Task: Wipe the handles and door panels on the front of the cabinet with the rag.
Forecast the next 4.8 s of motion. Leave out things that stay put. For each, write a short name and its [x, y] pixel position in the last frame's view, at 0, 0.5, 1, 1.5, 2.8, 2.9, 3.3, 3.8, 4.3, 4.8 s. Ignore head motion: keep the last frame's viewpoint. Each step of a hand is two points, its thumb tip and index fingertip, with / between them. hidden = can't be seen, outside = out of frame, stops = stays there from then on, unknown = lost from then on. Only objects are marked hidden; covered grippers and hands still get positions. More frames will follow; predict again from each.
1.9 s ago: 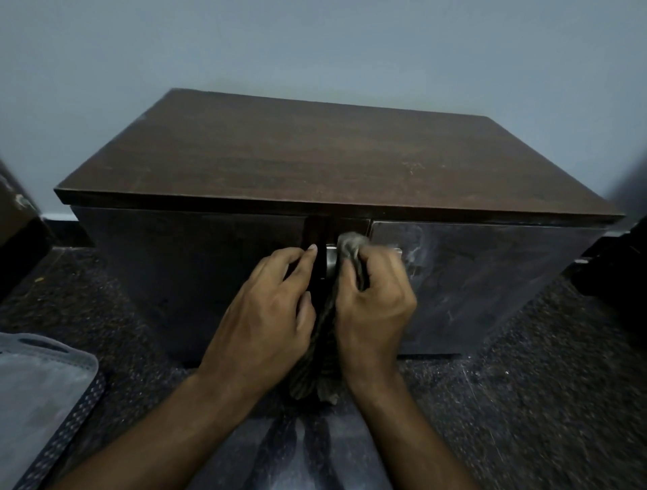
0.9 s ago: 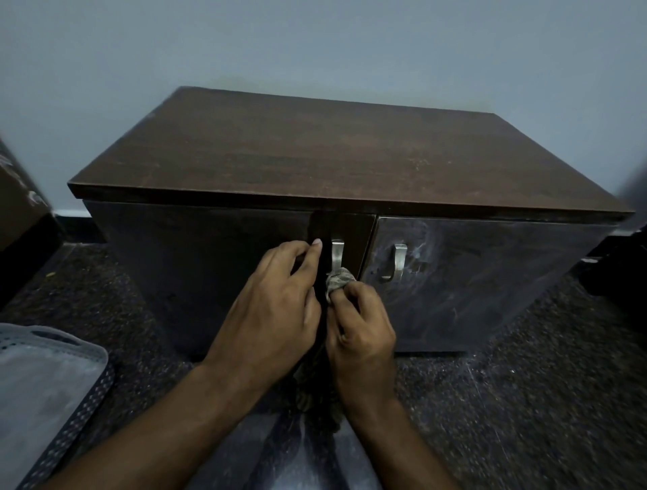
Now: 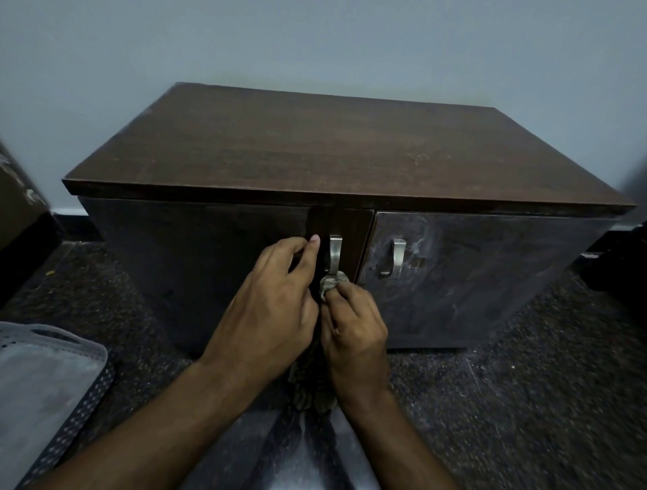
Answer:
checked cloth rag: [316, 349] [312, 357] [320, 308] [317, 325] [327, 332] [328, 328] [328, 332] [323, 331] stops
left hand: [307, 291]/[313, 238] [305, 305]/[323, 252] [308, 299]/[326, 247] [296, 302]/[315, 244] [301, 305]/[325, 253] [303, 306]/[327, 255] [302, 305]/[326, 253] [292, 301]/[311, 244] [297, 304]/[316, 250] [302, 308]/[322, 250]
right hand: [328, 300]/[331, 287] [325, 296]/[329, 285] [351, 274]/[357, 253] [340, 264]/[338, 248] [353, 270]/[353, 260] [356, 258]/[358, 250] [349, 273]/[349, 260] [354, 261]/[351, 250] [353, 268]/[350, 255] [351, 277]/[350, 268]

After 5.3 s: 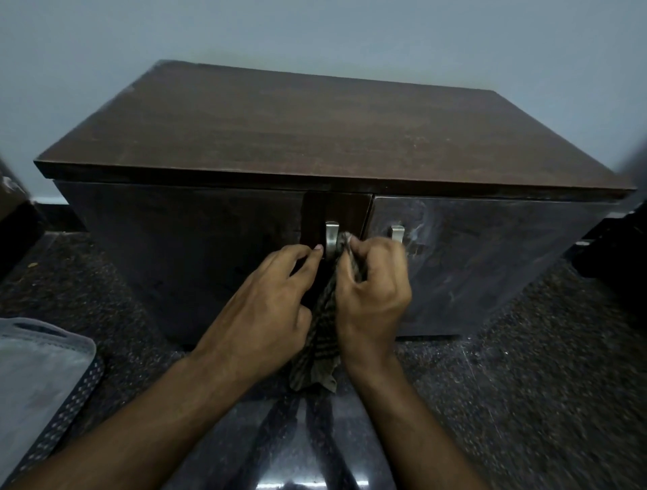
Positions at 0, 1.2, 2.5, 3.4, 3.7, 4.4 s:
checked cloth rag: [323, 318] [363, 292] [381, 298] [353, 317] [349, 320] [385, 300]
left hand: [299, 303]/[318, 245] [328, 292]/[346, 252] [350, 303]/[369, 249] [333, 301]/[352, 252] [332, 304]/[352, 255] [343, 303]/[361, 254]
right hand: [355, 251]/[356, 256] [413, 224]/[412, 220] [418, 246]/[434, 229] [379, 248]/[380, 255] [375, 252]/[378, 254] [429, 244]/[431, 234]

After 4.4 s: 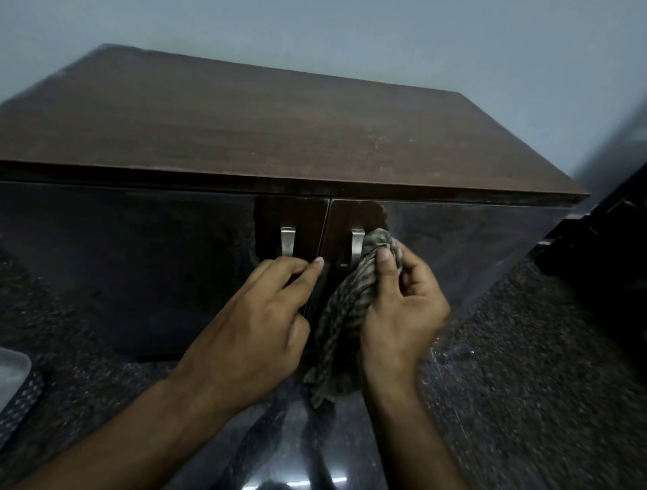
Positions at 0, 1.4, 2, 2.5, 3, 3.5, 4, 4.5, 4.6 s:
checked cloth rag: [345, 308] [338, 327] [328, 328] [301, 318] [306, 350] [314, 339] [339, 324] [357, 295] [357, 295]
left hand: [299, 312]/[320, 259] [308, 315]/[329, 255] [298, 312]/[315, 257] [276, 310]/[296, 275] [296, 319]/[318, 276] [298, 321]/[319, 270] [328, 320]/[348, 260] [335, 321]/[355, 257] [332, 319]/[354, 255]
right hand: [390, 249]/[393, 239] [373, 254]/[369, 245] [345, 281]/[367, 264] [337, 253]/[337, 245] [336, 272]/[337, 265] [341, 297]/[346, 292] [372, 273]/[376, 268] [399, 236]/[404, 223] [398, 227]/[402, 215]

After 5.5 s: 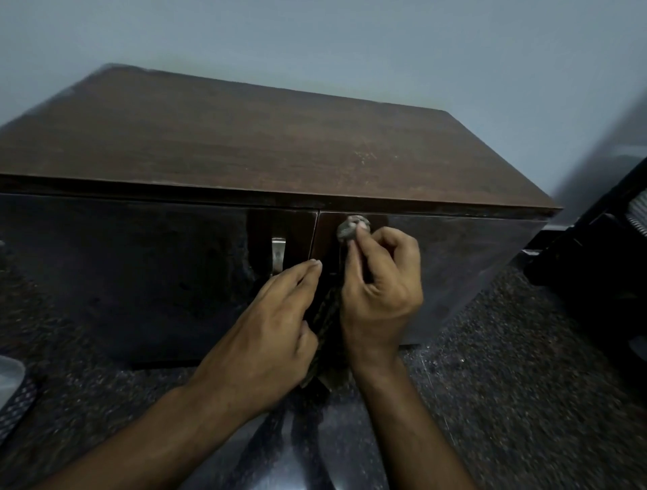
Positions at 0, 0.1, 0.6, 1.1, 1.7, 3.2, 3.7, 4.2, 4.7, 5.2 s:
checked cloth rag: [329, 313] [336, 315] [313, 340] [301, 343] [298, 287] [326, 317] [322, 328] [261, 317] [263, 341] [260, 344]
left hand: [308, 322]/[322, 259] [308, 322]/[322, 260] [298, 315]/[315, 267] [283, 318]/[304, 280] [261, 291]/[275, 240] [265, 301]/[282, 253] [256, 302]/[277, 265] [238, 290]/[258, 266] [245, 295]/[261, 273] [242, 297]/[256, 306]
right hand: [364, 242]/[367, 230] [374, 255]/[379, 243] [336, 290]/[339, 279] [324, 294]/[325, 286] [342, 233]/[346, 222] [358, 265]/[362, 262] [356, 282]/[359, 278] [278, 256]/[288, 244] [286, 289]/[289, 289] [281, 290]/[285, 288]

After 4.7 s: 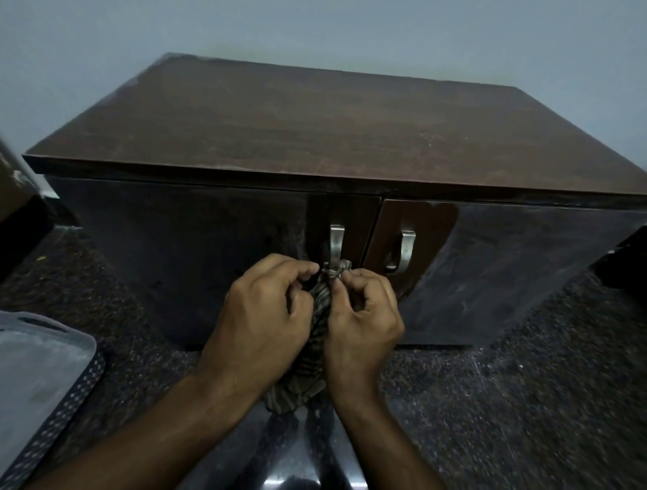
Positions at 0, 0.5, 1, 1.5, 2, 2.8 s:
checked cloth rag: [316, 333] [315, 337] [322, 324] [261, 327] outside outside
left hand: [301, 285]/[318, 264] [297, 287]/[311, 297] [314, 342]/[327, 340] [251, 305]/[271, 306] outside outside
right hand: [340, 281]/[344, 281] [336, 282]/[342, 280] [348, 263]/[361, 256] [280, 319]/[258, 311] [1, 415]/outside [9, 415]/outside

